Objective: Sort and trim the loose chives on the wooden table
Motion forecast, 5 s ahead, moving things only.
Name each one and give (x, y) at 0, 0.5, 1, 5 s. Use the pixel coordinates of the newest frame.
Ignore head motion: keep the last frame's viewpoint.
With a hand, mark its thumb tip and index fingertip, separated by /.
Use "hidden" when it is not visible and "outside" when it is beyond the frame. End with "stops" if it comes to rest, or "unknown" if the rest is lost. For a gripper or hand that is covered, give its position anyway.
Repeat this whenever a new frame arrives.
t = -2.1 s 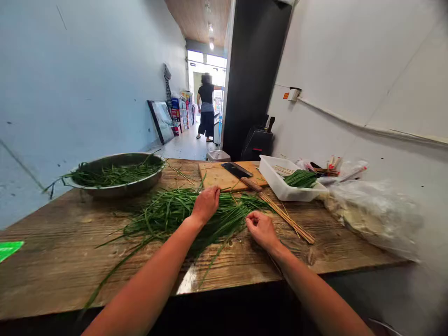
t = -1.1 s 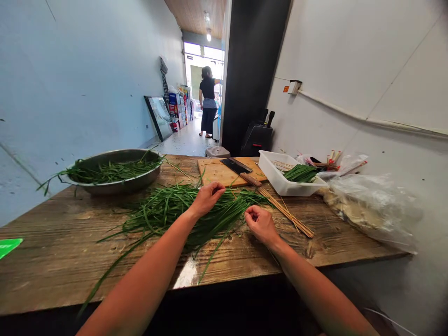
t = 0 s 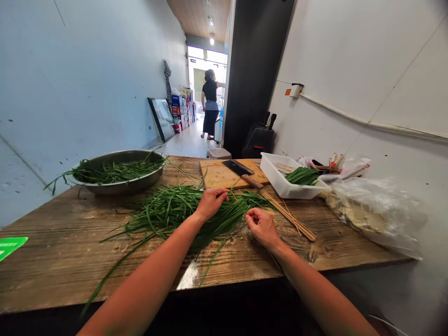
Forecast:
bunch of aligned green chives: (222, 221) (220, 221) (222, 225) (212, 212)
left hand: (227, 193)/(229, 200) (223, 192)/(225, 193) (232, 209)/(239, 206) unknown
right hand: (247, 217)/(246, 220) (248, 218)/(247, 221) (251, 216)/(251, 220) (240, 209)/(241, 216)

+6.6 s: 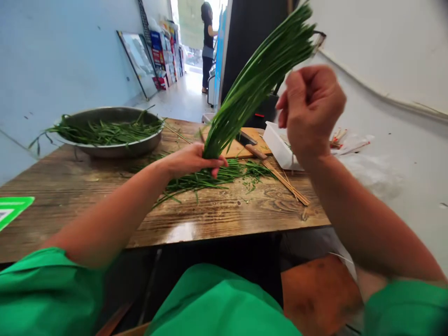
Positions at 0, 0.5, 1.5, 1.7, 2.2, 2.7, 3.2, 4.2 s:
bunch of aligned green chives: (249, 89) (203, 206) (221, 196) (223, 196) (222, 196) (221, 197) stops
left hand: (223, 165)/(227, 166) (153, 208)/(156, 206) (243, 172)/(239, 174) (244, 168)/(242, 171) (243, 170)/(242, 172) (242, 170)/(241, 172) (247, 177)/(247, 181) (237, 164)/(236, 166)
right hand: (294, 77)/(284, 89) (250, 207)/(248, 209) (259, 195)/(254, 199) stops

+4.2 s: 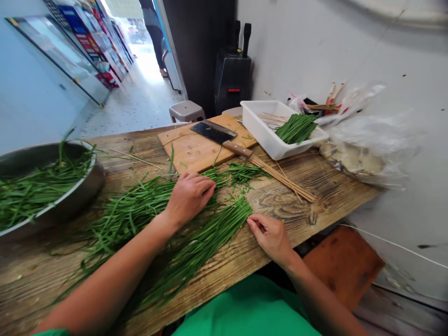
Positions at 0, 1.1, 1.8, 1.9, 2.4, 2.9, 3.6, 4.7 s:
left hand: (214, 188)/(215, 187) (217, 192)/(222, 188) (219, 193)/(223, 191) (219, 193)/(223, 192) (225, 204)/(231, 203) (222, 196)/(221, 196) (218, 189)/(221, 190) (219, 194)/(218, 194)

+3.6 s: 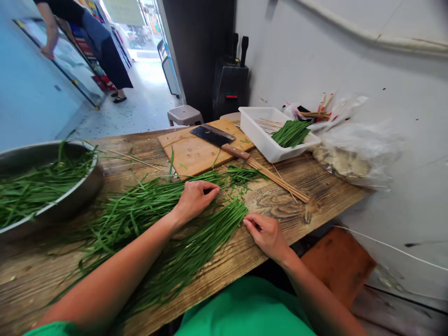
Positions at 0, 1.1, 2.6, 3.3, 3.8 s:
left hand: (218, 190)/(220, 190) (218, 194)/(217, 195) (222, 200)/(225, 199) (221, 193)/(220, 194) (218, 191)/(220, 191)

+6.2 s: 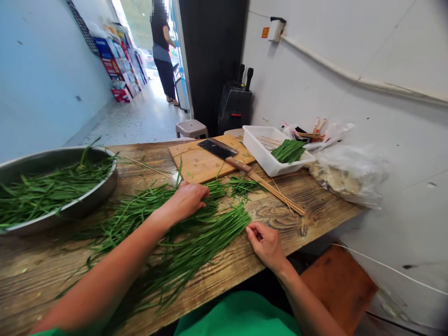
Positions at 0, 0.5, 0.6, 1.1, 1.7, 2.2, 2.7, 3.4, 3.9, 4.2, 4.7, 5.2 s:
left hand: (205, 205)/(205, 203) (198, 204)/(199, 204) (199, 202)/(199, 204) (221, 199)/(222, 201) (223, 200)/(224, 202) (227, 207)/(229, 209) (215, 199)/(214, 199) (220, 199)/(222, 198) (220, 201)/(224, 200) (225, 210)/(230, 211) (218, 206)/(220, 205) (222, 201)/(224, 200)

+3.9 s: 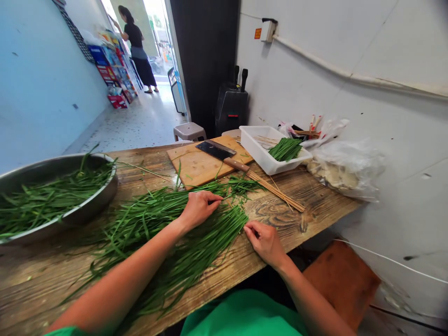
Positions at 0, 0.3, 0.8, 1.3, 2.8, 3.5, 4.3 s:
left hand: (220, 202)/(224, 200) (225, 210)/(230, 211) (218, 207)/(219, 205) (222, 202)/(223, 200) (222, 202)/(224, 202) (208, 200)/(207, 200) (218, 201)/(220, 200)

